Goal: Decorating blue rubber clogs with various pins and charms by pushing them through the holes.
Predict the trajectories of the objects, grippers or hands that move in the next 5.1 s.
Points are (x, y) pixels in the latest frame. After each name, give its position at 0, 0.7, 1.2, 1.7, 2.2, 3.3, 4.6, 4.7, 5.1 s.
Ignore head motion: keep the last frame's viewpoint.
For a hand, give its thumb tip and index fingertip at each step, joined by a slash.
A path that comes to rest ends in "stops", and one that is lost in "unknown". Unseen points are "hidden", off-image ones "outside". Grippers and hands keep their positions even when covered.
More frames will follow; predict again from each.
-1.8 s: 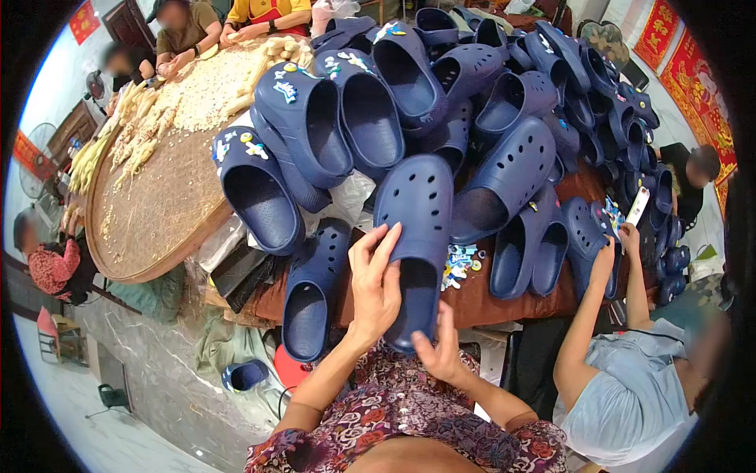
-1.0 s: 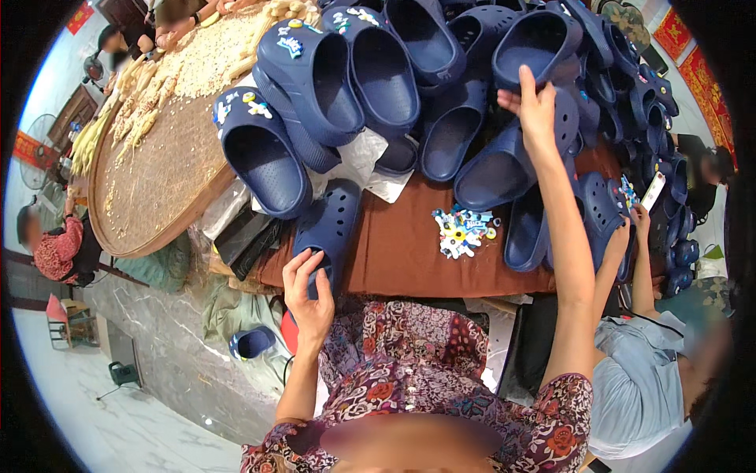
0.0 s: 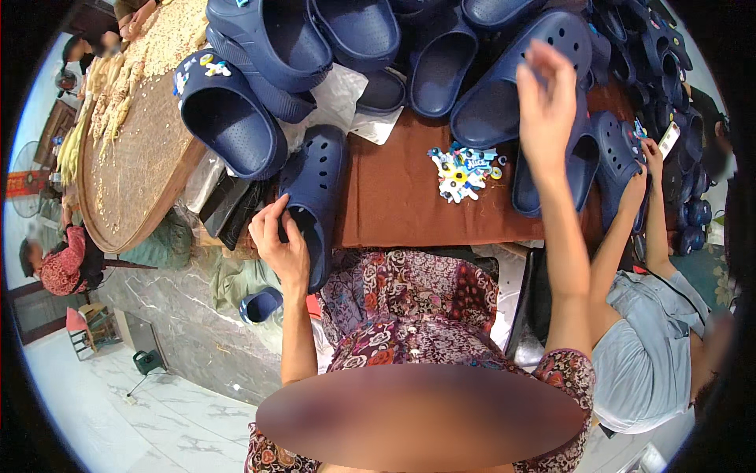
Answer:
navy blue clog with charms: (310, 203) (376, 210) (377, 204) (379, 207) (377, 207) (380, 212) (371, 219) stops
white and blue rabbit charm: hidden hidden hidden hidden (438, 196) (409, 199) (400, 202) stops
left hand: (286, 215)/(283, 197) (355, 222)/(362, 206) (378, 249)/(384, 237) (406, 223)/(396, 204) (404, 206)/(400, 192) (409, 232)/(399, 208) (385, 218)/(390, 216) (385, 219)/(391, 218) (390, 222)/(393, 220)
right hand: (517, 67)/(532, 46) (457, 184)/(485, 157) (480, 193)/(483, 182) (459, 210)/(468, 196) (447, 198)/(447, 188) (416, 200)/(421, 196) (439, 193)/(449, 175) (436, 194)/(445, 176) (432, 189)/(447, 177)

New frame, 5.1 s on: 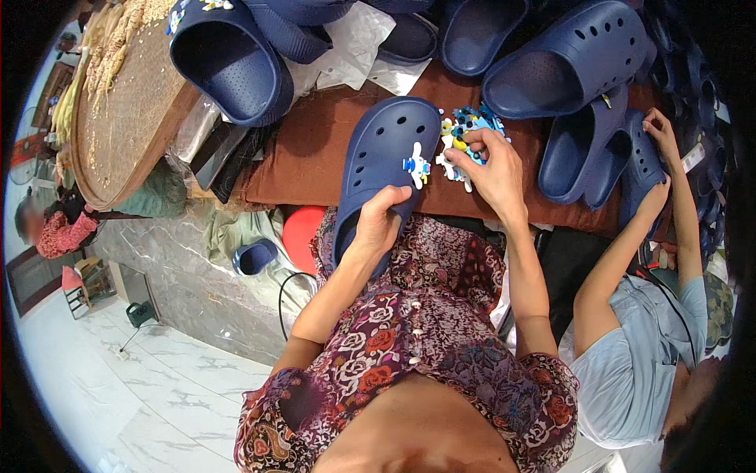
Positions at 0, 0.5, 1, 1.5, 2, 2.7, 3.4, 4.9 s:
navy blue clog with charms: (383, 181) (387, 183) (381, 192) (380, 196) (375, 201) (373, 203) (380, 204) (371, 198)
white and blue rabbit charm: (416, 166) (426, 174) (432, 190) (433, 197) (430, 200) (428, 206) (422, 210) (418, 207)
yellow ring charm: (458, 143) (446, 143) (445, 153) (448, 161) (444, 160) (442, 170) (443, 175) (442, 180)
left hand: (402, 185)/(405, 183) (412, 202)/(412, 182) (428, 226)/(424, 212) (419, 232)/(417, 228) (422, 241)/(419, 229) (422, 240)/(418, 237) (400, 240)/(400, 222) (398, 227)/(400, 203)
right hand: (451, 153)/(468, 142) (449, 146)/(449, 142) (448, 153)/(451, 148) (450, 164)/(455, 153) (446, 166)/(449, 153) (441, 175)/(445, 165) (438, 186)/(456, 142) (443, 167)/(444, 160)

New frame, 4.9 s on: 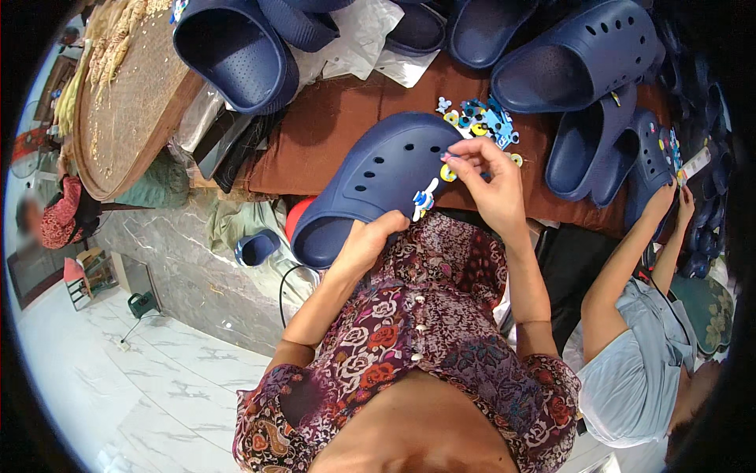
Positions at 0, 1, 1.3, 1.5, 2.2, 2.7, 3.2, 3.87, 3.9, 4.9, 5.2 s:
navy blue clog with charms: (376, 189) (377, 190) (379, 196) (381, 194) (372, 181) (371, 184) (368, 184) (355, 185) (355, 185) (383, 163) (389, 162)
white and blue rabbit charm: (424, 200) (423, 212) (405, 220) (401, 219) (399, 207) (409, 211) (421, 213) (415, 215) (415, 215) (410, 127) (417, 123)
yellow ring charm: (449, 173) (451, 188) (436, 199) (436, 200) (433, 187) (441, 193) (449, 201) (440, 202) (440, 202) (409, 94) (411, 91)
pink swirl lollipop charm: (446, 156) (437, 163) (423, 172) (425, 173) (423, 163) (435, 168) hidden hidden hidden (380, 92) (383, 90)
pale grey square charm: hidden hidden hidden hidden (509, 163) (507, 163) (430, 163) (422, 169) (422, 169) (366, 108) (369, 108)
left hand: (403, 219)/(405, 195) (402, 236)/(406, 214) (378, 222)/(376, 193) (371, 208)/(365, 185) (370, 195)/(362, 171) (383, 198)/(372, 169) (405, 203)/(394, 170) (397, 211)/(384, 176) (396, 210)/(383, 177) (369, 131)/(391, 123) (414, 169)/(429, 151)
right hand: (450, 159)/(451, 153) (436, 165)/(450, 129) (426, 176)/(447, 142) (438, 175)/(451, 148) (513, 170)/(517, 153) (506, 167)/(511, 158) (435, 170)/(439, 157) (421, 169)/(425, 123) (419, 169)/(423, 123) (416, 219)/(417, 148) (424, 200)/(440, 137)

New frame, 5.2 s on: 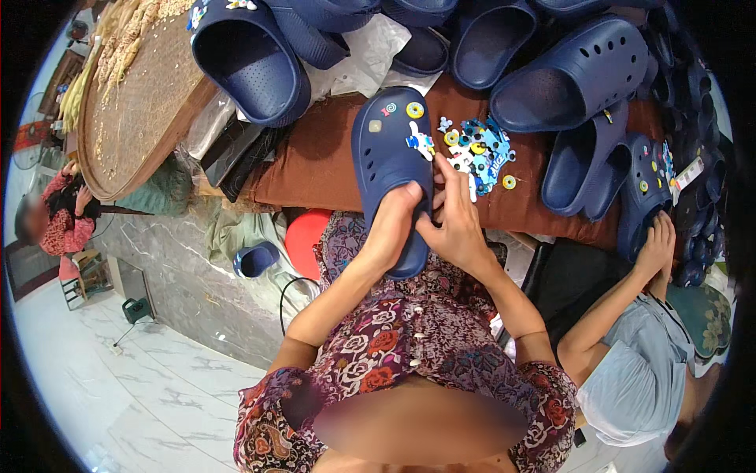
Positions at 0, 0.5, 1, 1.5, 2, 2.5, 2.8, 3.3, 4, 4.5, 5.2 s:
pale grey square charm: (374, 125) (370, 129) (385, 123) (382, 122) (383, 122) (385, 122) stops
pink swirl lollipop charm: hidden hidden (465, 127) (377, 140) (381, 148) (379, 147) (382, 148) (378, 147) (378, 150) (378, 147) hidden
small light blue mouse charm: (445, 123) (445, 123) (445, 123) (445, 123) (445, 123) (445, 123) (445, 123) (445, 123) (428, 132) (413, 139) (384, 155)
left hand: (416, 184)/(430, 167) (367, 193)/(354, 164) (387, 179)/(366, 145) (371, 143)/(374, 130) (376, 142)/(379, 142) (375, 143)/(370, 133) (382, 143)/(364, 124) (374, 142)/(363, 127) (369, 145)/(362, 128) (372, 147)/(374, 137) (376, 153)/(379, 145)
right hand: (424, 214)/(440, 155) (487, 147)/(483, 135) (470, 140)/(474, 131) (384, 146)/(385, 135) (428, 148)/(425, 137) (435, 156)/(428, 149) (440, 154)/(429, 148) (444, 171)/(435, 160) (448, 130)/(451, 118) (418, 142)/(424, 127) (416, 162)/(417, 153)

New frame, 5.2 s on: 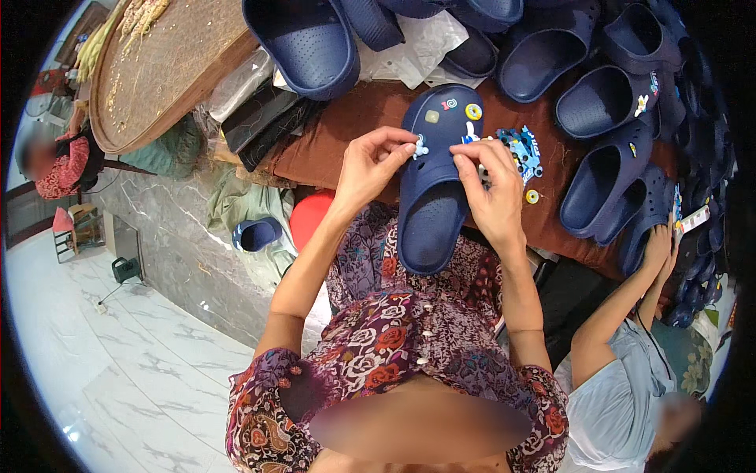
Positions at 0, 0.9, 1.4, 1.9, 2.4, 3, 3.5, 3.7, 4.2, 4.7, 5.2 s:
small pink and green charm: hidden hidden hidden hidden hidden hidden hidden (509, 132) (422, 151) (420, 152) (426, 155)
left hand: (412, 145)/(415, 138) (417, 157)/(418, 141) (413, 160)/(418, 146) (421, 199)/(408, 147) (420, 188)/(413, 143) (420, 188)/(413, 143) (419, 188)/(413, 143) (412, 178)/(407, 142) (416, 155)/(417, 140) (410, 161)/(411, 154) (410, 170)/(418, 161)
right hand: (455, 161)/(456, 152) (464, 159)/(460, 156) (469, 158)/(460, 157) (479, 175)/(470, 167) (488, 150)/(494, 135) (503, 141)/(503, 131) (507, 146)/(513, 139) (510, 141)/(517, 136) (435, 152)/(437, 142) (464, 159)/(462, 148) (473, 160)/(467, 155)

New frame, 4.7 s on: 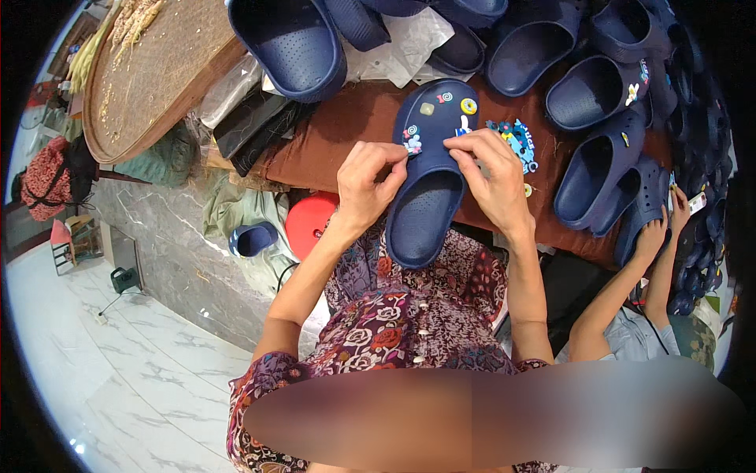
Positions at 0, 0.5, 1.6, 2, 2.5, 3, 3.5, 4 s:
navy blue clog with charms: (430, 173) (431, 173) (430, 173) (454, 147) (581, 12) hidden hidden hidden
white and blue rabbit charm: (464, 128) (466, 129) (461, 137) (494, 112) outside hidden hidden hidden
yellow ring charm: (469, 106) (470, 107) (468, 106) (504, 74) hidden hidden hidden hidden
pink swirl lollipop charm: (445, 97) (446, 98) (442, 98) (471, 61) hidden hidden hidden hidden
pale grey square charm: (426, 109) (428, 110) (423, 109) (448, 74) outside hidden hidden hidden
pink swirl lollipop charm: (411, 131) (412, 132) (404, 132) (422, 104) outside hidden hidden hidden
small light blue mouse charm: (415, 143) (415, 144) (407, 142) (427, 116) outside hidden hidden hidden
small pink and green charm: (410, 150) (416, 153) (405, 149) (425, 125) outside hidden hidden hidden
left hand: (401, 160)/(401, 153) (401, 169)/(408, 160) (399, 181)/(405, 152) (419, 167)/(427, 130) (405, 145)/(412, 124) (441, 124)/(456, 109) unknown
right hand: (455, 155)/(452, 145) (464, 156)/(457, 151) (421, 233)/(462, 189) (433, 248)/(465, 203) (593, 107)/(598, 79) unknown

